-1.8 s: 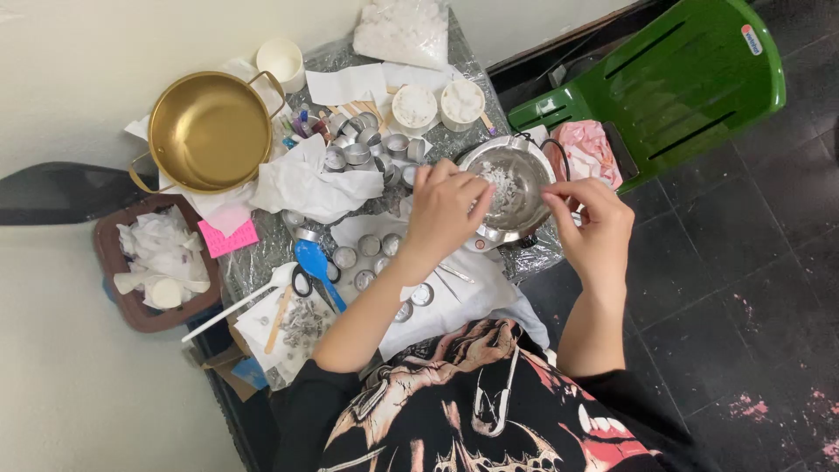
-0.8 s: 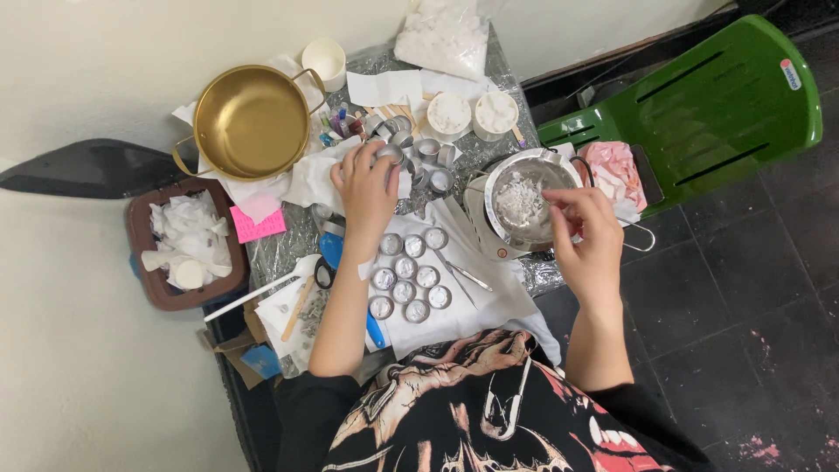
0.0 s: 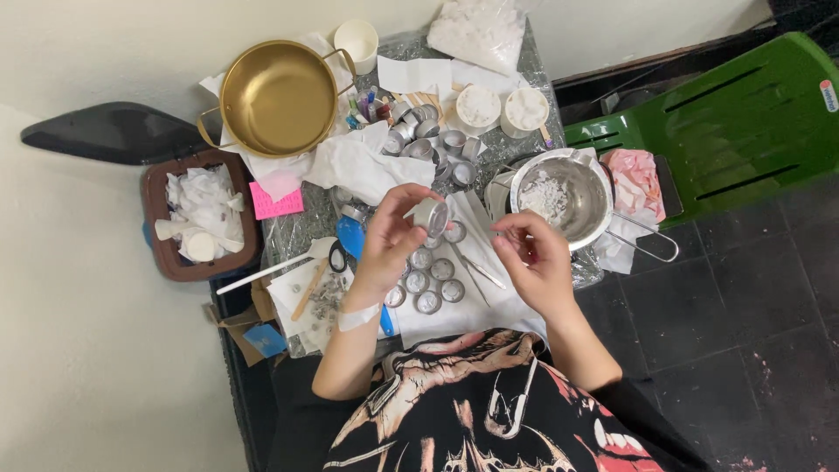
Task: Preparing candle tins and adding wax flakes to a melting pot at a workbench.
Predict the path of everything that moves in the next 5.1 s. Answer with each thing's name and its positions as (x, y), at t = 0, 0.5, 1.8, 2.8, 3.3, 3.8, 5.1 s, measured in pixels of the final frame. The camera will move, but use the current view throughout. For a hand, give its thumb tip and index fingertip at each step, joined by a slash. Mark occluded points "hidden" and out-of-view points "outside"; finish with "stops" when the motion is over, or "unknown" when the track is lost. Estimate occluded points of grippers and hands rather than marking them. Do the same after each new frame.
white paper towel: (364, 164) (364, 164) (364, 164) (421, 218) (403, 204) (386, 208) (425, 129)
small silver candle tin: (431, 216) (456, 241) (348, 193) (400, 217) hidden hidden hidden
thin metal pick with pink tip: (493, 232) (505, 258) hidden hidden hidden hidden hidden
left hand: (424, 230)/(424, 193) (464, 263)/(457, 217) (359, 198)/(343, 178) (410, 232)/(395, 200) (404, 240)/(397, 203) (399, 244)/(409, 207) (419, 235)/(409, 222)
right hand: (494, 242)/(497, 230) (491, 256)/(490, 249) (399, 178)/(397, 144) (420, 203)/(413, 205) (411, 220)/(404, 212) (405, 229)/(399, 213) (449, 152)/(451, 118)

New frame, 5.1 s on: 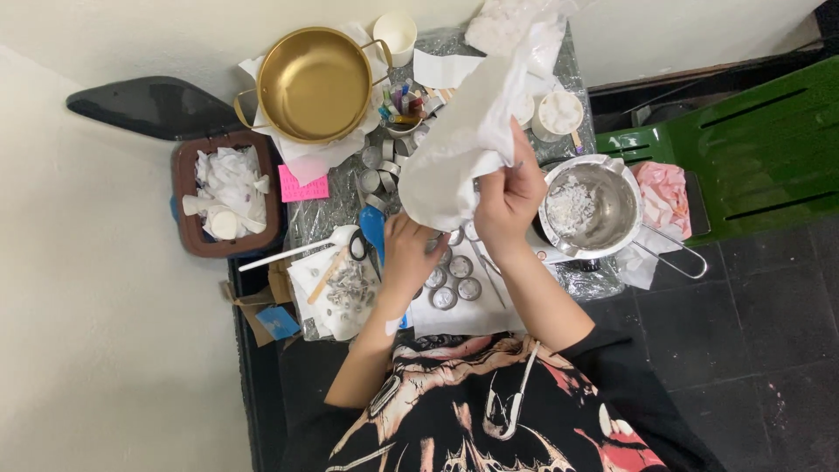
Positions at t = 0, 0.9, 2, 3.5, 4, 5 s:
white paper towel: (472, 131) (514, 83) (439, 89) stops
small silver candle tin: hidden hidden hidden (394, 205) (448, 231) (441, 239)
left hand: (445, 237)/(438, 223) (393, 196)/(386, 176) (466, 175)/(461, 165) (406, 207)/(399, 194) (443, 247)/(433, 209) (450, 255)/(436, 222)
right hand: (491, 157)/(498, 124) (508, 151)/(508, 120) (436, 181)/(430, 154) (443, 233)/(439, 221) (455, 225)/(444, 208) (459, 241)/(454, 241)

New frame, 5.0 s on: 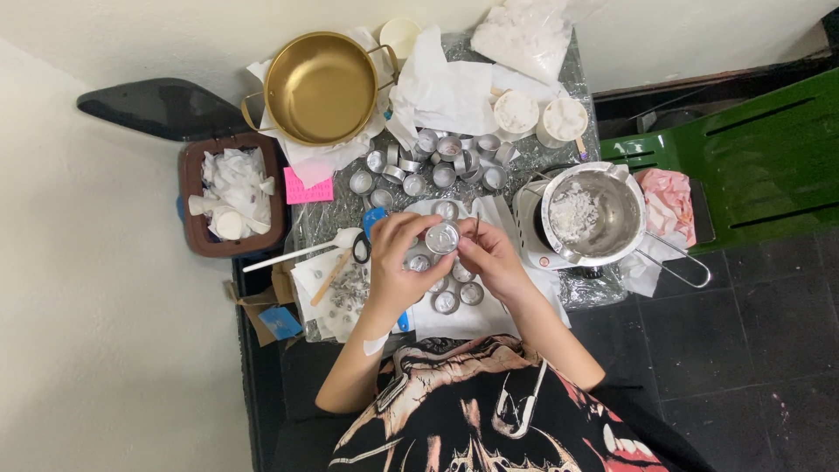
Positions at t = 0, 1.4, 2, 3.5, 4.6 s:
white paper towel: (439, 89) (439, 89) (439, 89) (451, 139) (445, 140)
small silver candle tin: (442, 237) (443, 239) (401, 228) (429, 220) (398, 227)
thin metal pick with pink tip: (476, 228) (461, 222) (421, 129) (452, 200) hidden
left hand: (451, 253)/(437, 220) (430, 246)/(449, 229) (411, 242)/(394, 216) (442, 242)/(436, 209) (393, 227)/(389, 209)
right hand: (461, 240)/(456, 240) (456, 238)/(454, 215) (403, 146)/(423, 117) (438, 220)/(443, 211) (437, 211)/(435, 203)

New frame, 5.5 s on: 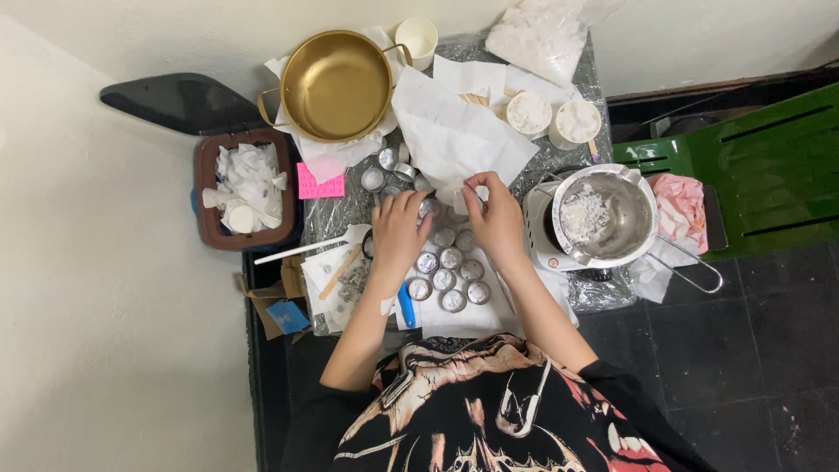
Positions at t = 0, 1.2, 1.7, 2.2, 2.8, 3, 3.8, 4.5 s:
white paper towel: (456, 139) (426, 116) (434, 96) (428, 106) stops
left hand: (430, 216)/(424, 193) (370, 165)/(368, 139) (433, 164)/(416, 129) (461, 211)/(454, 180) (537, 274)/(541, 249) (529, 269)/(533, 244) (517, 269)/(519, 245) (515, 272)/(518, 246)
right hand: (464, 191)/(473, 187) (461, 255)/(458, 244) (497, 297)/(495, 286) (592, 280)/(618, 280) (593, 287)/(615, 282) (595, 287)/(613, 279) (598, 286)/(615, 282) (594, 287)/(613, 288)

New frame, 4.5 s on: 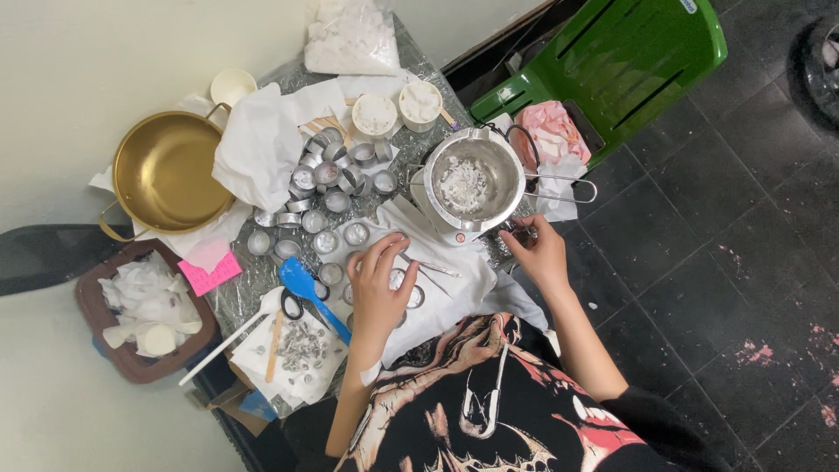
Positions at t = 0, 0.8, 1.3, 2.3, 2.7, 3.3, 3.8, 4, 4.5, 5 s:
thin metal pick with pink tip: hidden (496, 268) (404, 274) (464, 271) (526, 189) (508, 194) (511, 210) (524, 212) (538, 185) (529, 199)
left hand: (416, 266)/(405, 243) (422, 279)/(415, 258) (396, 279)/(390, 275) (428, 274)/(390, 281) (422, 180)/(413, 179) (473, 200)/(476, 193) (482, 213)/(477, 212) (485, 224)/(479, 225) (443, 189)/(428, 198) (442, 186)/(449, 173)
right hand: (503, 235)/(520, 227) (504, 276)/(490, 266) (417, 288)/(407, 278) (505, 267)/(495, 265) (564, 201)/(558, 193) (543, 204)/(542, 192) (546, 213)/(545, 204) (554, 216)/(553, 209) (565, 197)/(568, 186) (546, 208)/(548, 198)

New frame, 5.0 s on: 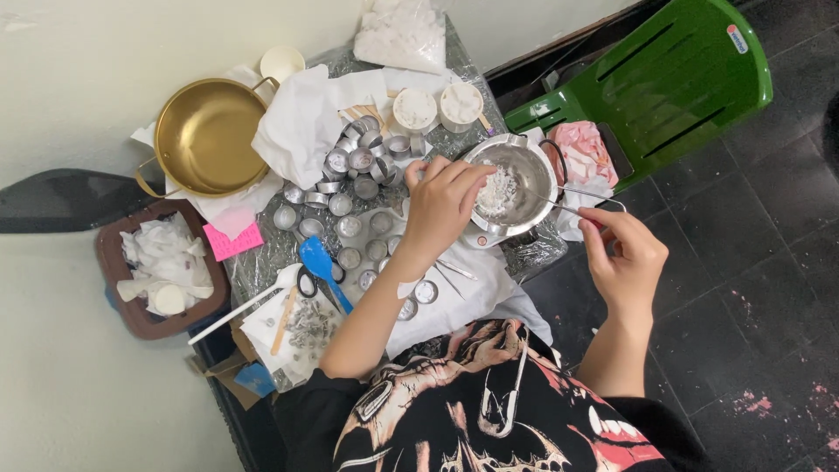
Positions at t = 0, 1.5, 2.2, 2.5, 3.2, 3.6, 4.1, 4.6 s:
thin metal pick with pink tip: (566, 208) (407, 260) (409, 259) (409, 260) (414, 267) (412, 266) stops
left hand: (483, 184)/(491, 172) (409, 250)/(415, 244) (412, 250)/(418, 244) (410, 251)/(418, 244) (415, 258)/(422, 252) (414, 259)/(421, 252) (408, 254)/(417, 249) (407, 255)/(415, 250)
right hand: (582, 219)/(586, 209) (458, 247)/(459, 245) (461, 251)/(464, 249) (464, 256)/(469, 252) (527, 182)/(532, 174) (541, 190)/(533, 162) (451, 259)/(443, 248) (454, 261)/(458, 256)

